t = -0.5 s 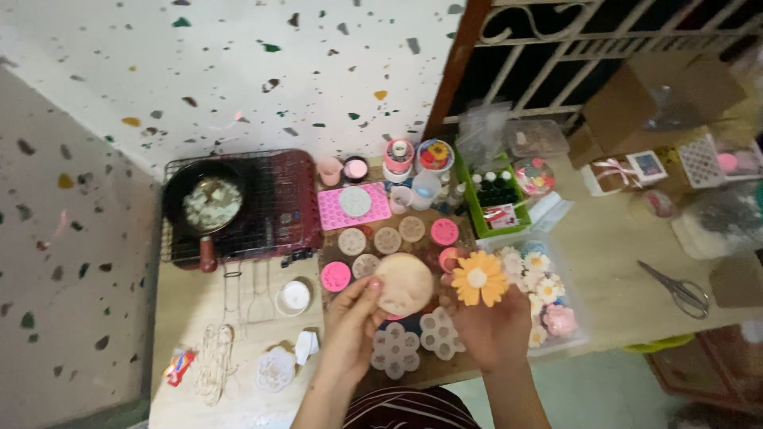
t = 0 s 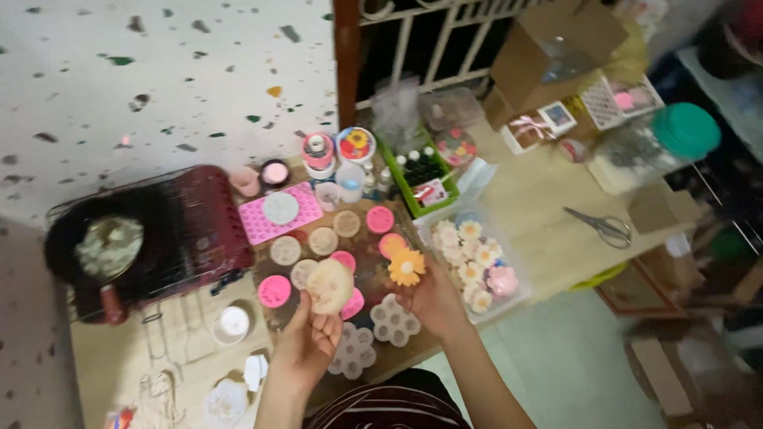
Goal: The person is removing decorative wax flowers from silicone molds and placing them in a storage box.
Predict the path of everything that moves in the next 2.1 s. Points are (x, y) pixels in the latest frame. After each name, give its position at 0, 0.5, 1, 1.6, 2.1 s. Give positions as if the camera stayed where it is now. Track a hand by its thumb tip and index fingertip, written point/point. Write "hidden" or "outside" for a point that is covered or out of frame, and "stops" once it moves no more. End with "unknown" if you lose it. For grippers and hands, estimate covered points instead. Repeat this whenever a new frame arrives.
orange wax flower: (407, 267) (457, 260) stops
round beige silicone mold: (329, 286) (356, 288) (363, 286) (373, 258) (368, 256)
left hand: (301, 296)/(316, 292) (330, 297)/(342, 293) (342, 294)/(347, 290) (289, 349)/(297, 354) (259, 397)/(271, 392)
right hand: (437, 255)/(406, 258) (470, 256)/(466, 260) (415, 270)/(403, 272) (370, 250)/(366, 241) (384, 244)/(386, 232)

